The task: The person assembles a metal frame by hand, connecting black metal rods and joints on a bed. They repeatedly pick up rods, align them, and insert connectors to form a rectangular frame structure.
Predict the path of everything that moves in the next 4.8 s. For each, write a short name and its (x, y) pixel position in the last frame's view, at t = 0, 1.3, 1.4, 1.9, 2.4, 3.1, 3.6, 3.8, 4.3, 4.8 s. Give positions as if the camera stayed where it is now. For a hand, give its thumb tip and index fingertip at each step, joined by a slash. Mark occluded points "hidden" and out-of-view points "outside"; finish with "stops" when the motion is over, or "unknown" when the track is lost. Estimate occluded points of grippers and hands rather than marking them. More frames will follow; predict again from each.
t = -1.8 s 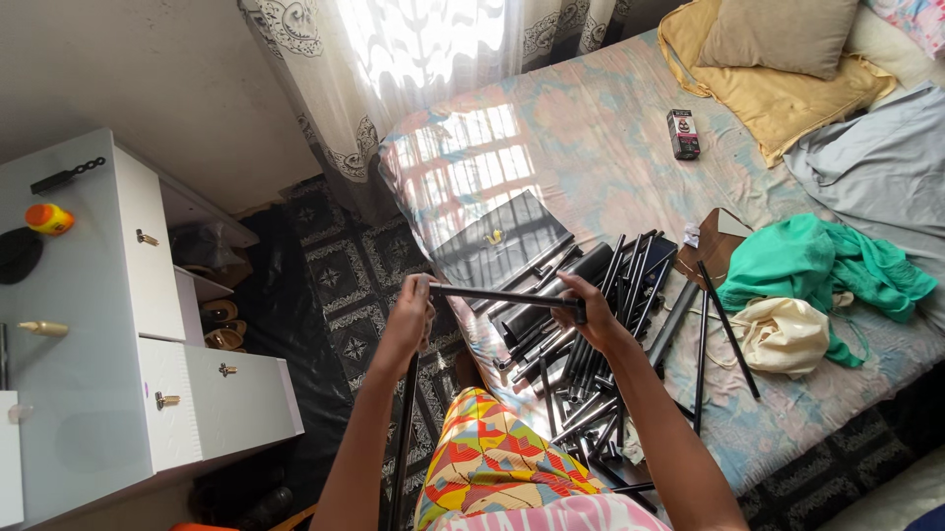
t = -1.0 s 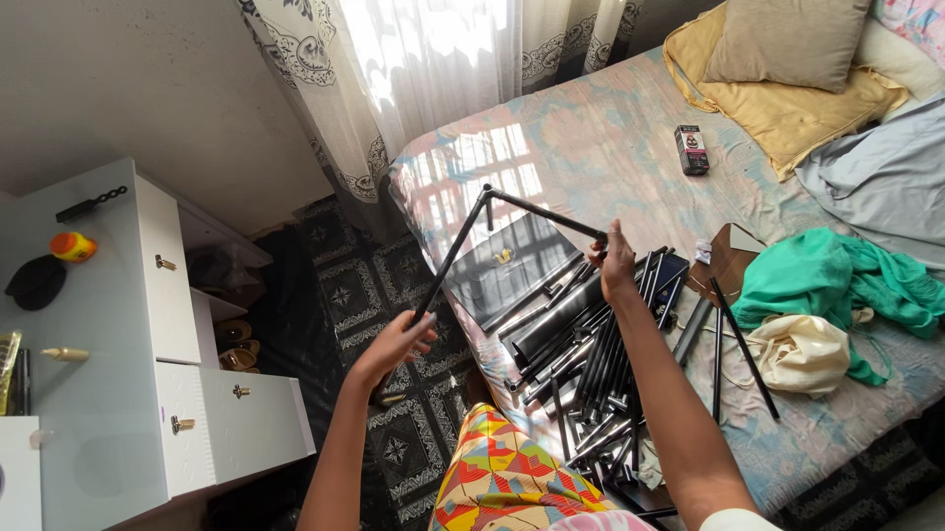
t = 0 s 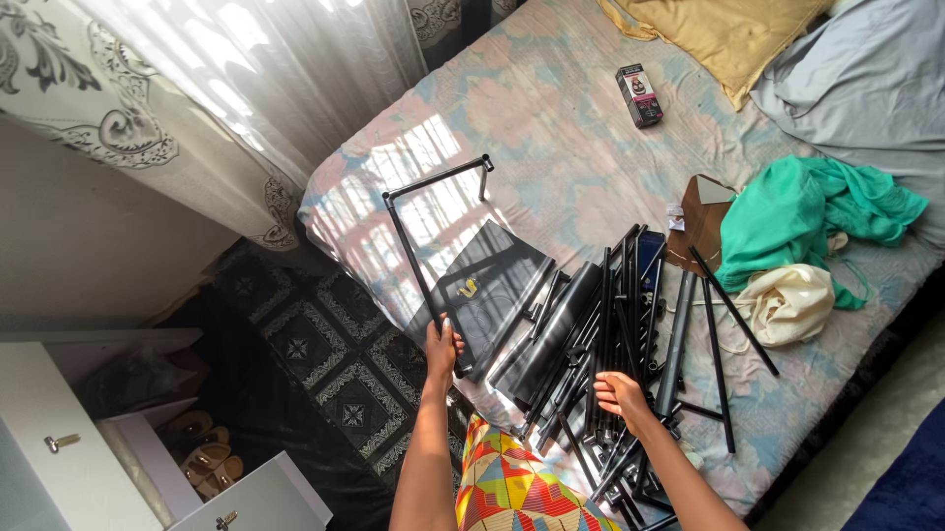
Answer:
short black metal rod: (546, 302) (546, 302) (546, 302) (546, 302) (545, 301) (589, 442) (652, 488) (648, 488) (612, 522) (553, 492)
left hand: (448, 321)/(449, 315) (507, 426)/(504, 419) (509, 434)/(499, 423) (497, 440)/(482, 433) (523, 433)/(516, 421) (573, 399)/(566, 386) (539, 364)/(514, 355) (577, 393)/(562, 387) (605, 458)/(601, 451) (546, 518)/(544, 496)
right hand: (605, 370)/(592, 372) (589, 434)/(582, 426) (584, 431)/(579, 425) (544, 341)/(539, 326) (533, 324)/(551, 313) (605, 442)/(590, 459) (660, 479)/(642, 481) (652, 477)/(636, 472) (625, 470)/(606, 471) (682, 417)/(700, 391)

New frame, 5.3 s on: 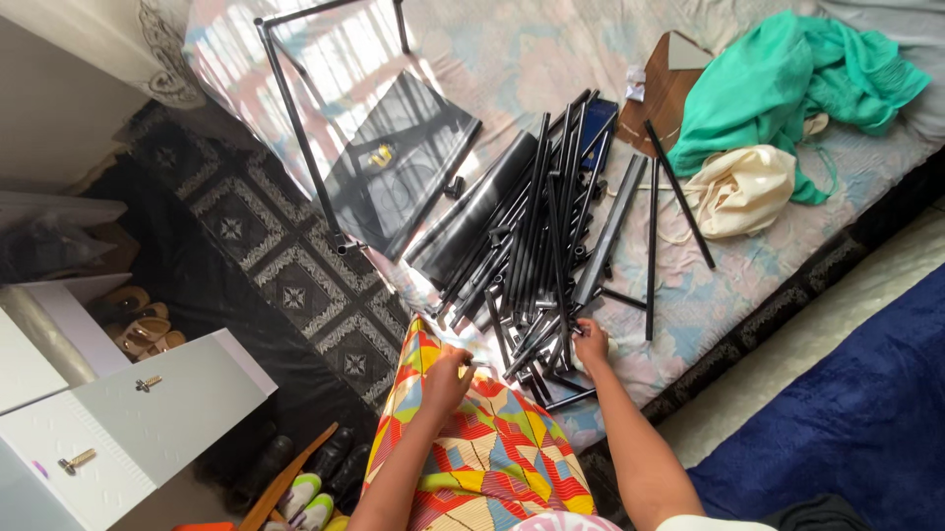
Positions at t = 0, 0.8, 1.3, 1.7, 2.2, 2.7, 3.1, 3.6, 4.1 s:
short black metal rod: (461, 363) (494, 349) (456, 390) (461, 389) (480, 389) (479, 387) (489, 393) (507, 377) (518, 413)
black plastic connector: (577, 327) (557, 307) (510, 349) (533, 337) (542, 332) (517, 356) (551, 341) (542, 335) (575, 311)
left hand: (472, 370)/(468, 359) (514, 357)/(512, 320) (481, 389)/(475, 348) (485, 390)/(480, 354) (508, 396)/(505, 360) (508, 389)/(504, 356) (513, 397)/(506, 363) (517, 388)/(513, 361) (505, 403)/(522, 461)
right hand: (569, 327)/(575, 311) (562, 320)/(560, 286) (510, 368)/(521, 324) (547, 342)/(527, 314) (549, 347)/(558, 324) (523, 374)/(523, 332) (540, 355)/(552, 328) (540, 348)/(542, 322) (578, 326)/(581, 292)

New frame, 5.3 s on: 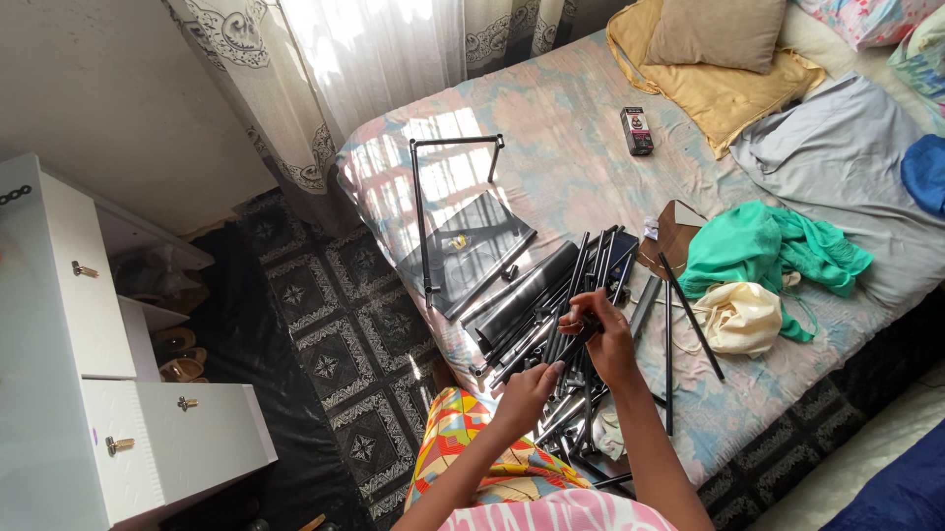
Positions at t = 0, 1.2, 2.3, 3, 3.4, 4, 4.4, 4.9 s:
short black metal rod: (564, 351) (544, 366) (505, 374) (464, 400) (456, 401) (459, 391) (471, 363) (503, 350)
black plastic connector: (589, 317) (555, 326) (522, 344) (467, 358) (460, 360) (466, 361) (479, 322) (496, 302)
black metal rod: hidden hidden hidden hidden hidden (543, 331) (549, 358) (592, 333)
left hand: (561, 363)/(551, 386) (532, 369)/(525, 408) (504, 386)/(504, 385) (474, 407)/(462, 402) (464, 409)/(454, 405) (463, 406)/(456, 399) (475, 378)/(474, 371) (505, 360)/(506, 350)
right hand: (607, 295)/(578, 302) (570, 321)/(553, 318) (511, 373)/(505, 372) (561, 380)/(559, 369) (522, 370)/(523, 345) (537, 345)/(549, 335) (553, 343)/(540, 351) (575, 328)/(559, 328)

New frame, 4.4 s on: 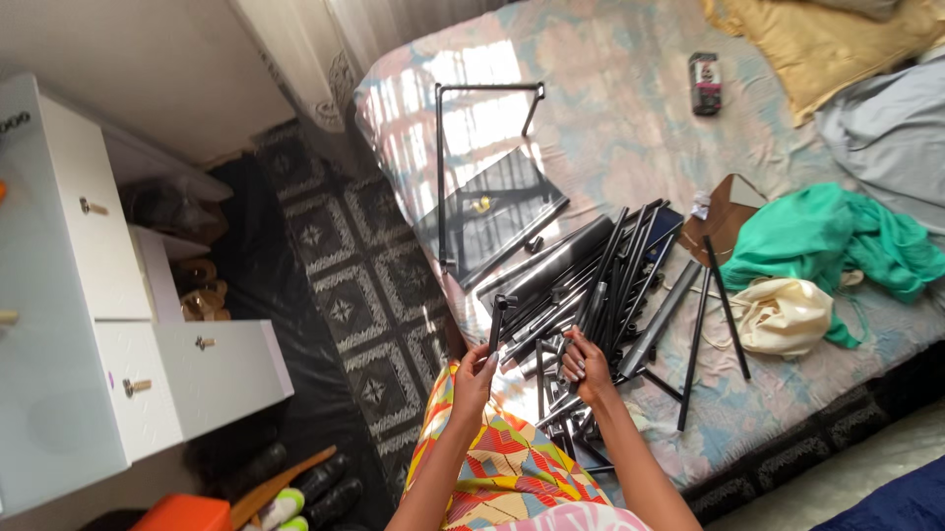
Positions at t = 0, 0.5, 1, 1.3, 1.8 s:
short black metal rod: (492, 342) (527, 338) (527, 351) (523, 349) (525, 367)
black plastic connector: (503, 301) (524, 287) (505, 299) (510, 299) (506, 311)
black metal rod: (573, 344) (627, 335) (628, 322) (613, 322) (604, 335)
left hand: (495, 358)/(494, 349) (528, 350)/(530, 337) (531, 363)/(495, 310) (529, 359)/(498, 308) (526, 339)/(523, 328)
right hand: (579, 329)/(564, 335) (608, 328)/(590, 325) (607, 311)/(588, 301) (588, 314)/(573, 303) (573, 327)/(559, 318)

